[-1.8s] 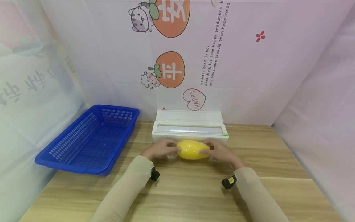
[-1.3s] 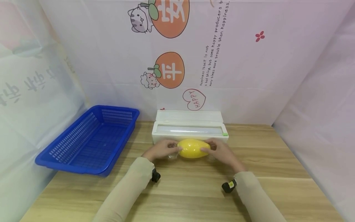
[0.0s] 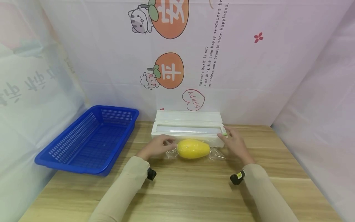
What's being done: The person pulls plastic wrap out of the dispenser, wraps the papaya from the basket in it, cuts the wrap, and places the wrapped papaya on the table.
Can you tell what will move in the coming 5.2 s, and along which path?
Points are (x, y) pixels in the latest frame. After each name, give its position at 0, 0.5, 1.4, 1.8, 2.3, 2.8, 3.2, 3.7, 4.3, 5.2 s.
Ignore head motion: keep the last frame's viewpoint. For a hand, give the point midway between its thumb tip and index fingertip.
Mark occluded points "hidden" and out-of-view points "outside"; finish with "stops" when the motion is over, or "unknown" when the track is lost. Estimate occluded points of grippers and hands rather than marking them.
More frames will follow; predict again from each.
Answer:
left hand: (180, 143) (196, 136) (229, 135) (226, 135) (225, 136) (223, 134) (222, 135) (215, 134) (213, 135) (199, 134)

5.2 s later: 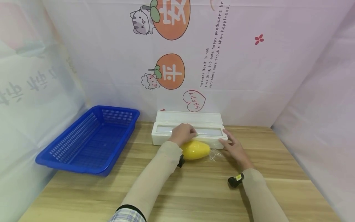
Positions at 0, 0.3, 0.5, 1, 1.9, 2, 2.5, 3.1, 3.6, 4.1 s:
left hand: (199, 134) (196, 134) (194, 134) (186, 134) (175, 133) (175, 133) (170, 133) (165, 133) (163, 133) (161, 133)

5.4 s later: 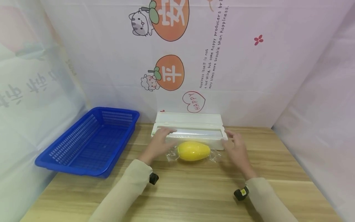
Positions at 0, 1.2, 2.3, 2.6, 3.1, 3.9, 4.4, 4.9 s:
yellow papaya: (194, 151) (194, 154) (194, 166) (194, 170) (193, 168) (194, 164) stops
clear plastic wrap sheet: (194, 149) (194, 152) (194, 166) (195, 170) (194, 169) (194, 164) stops
left hand: (181, 136) (189, 155) (188, 164) (188, 167) (185, 164) (191, 160) stops
right hand: (227, 136) (207, 154) (207, 169) (208, 171) (208, 167) (208, 159) (202, 162) (204, 162)

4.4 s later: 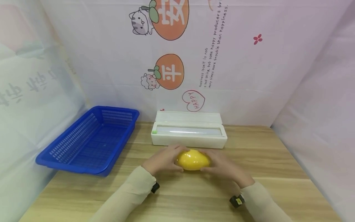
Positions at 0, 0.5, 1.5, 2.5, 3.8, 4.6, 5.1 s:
clear plastic wrap sheet: (193, 160) (194, 162) (195, 163) (191, 171) (191, 164) stops
left hand: (189, 161) (191, 160) (193, 159) (191, 160) (194, 174) (196, 173) (195, 179)
right hand: (201, 160) (204, 160) (204, 160) (196, 158) (197, 156) (193, 165) (193, 159)

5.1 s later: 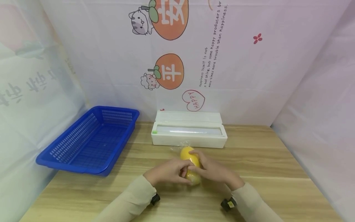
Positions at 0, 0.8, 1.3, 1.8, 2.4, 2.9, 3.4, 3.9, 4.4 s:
left hand: (195, 179) (197, 170) (198, 169) (197, 171) (191, 170) (192, 173) (191, 173) (195, 172) (188, 162)
right hand: (193, 159) (198, 165) (197, 163) stops

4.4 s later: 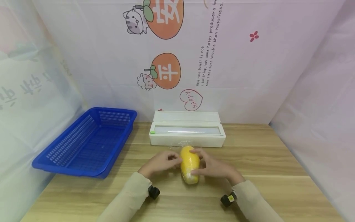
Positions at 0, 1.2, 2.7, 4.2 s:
left hand: (186, 162) (196, 152) (193, 149) (192, 150)
right hand: (194, 161) (194, 166) (194, 154) (194, 153)

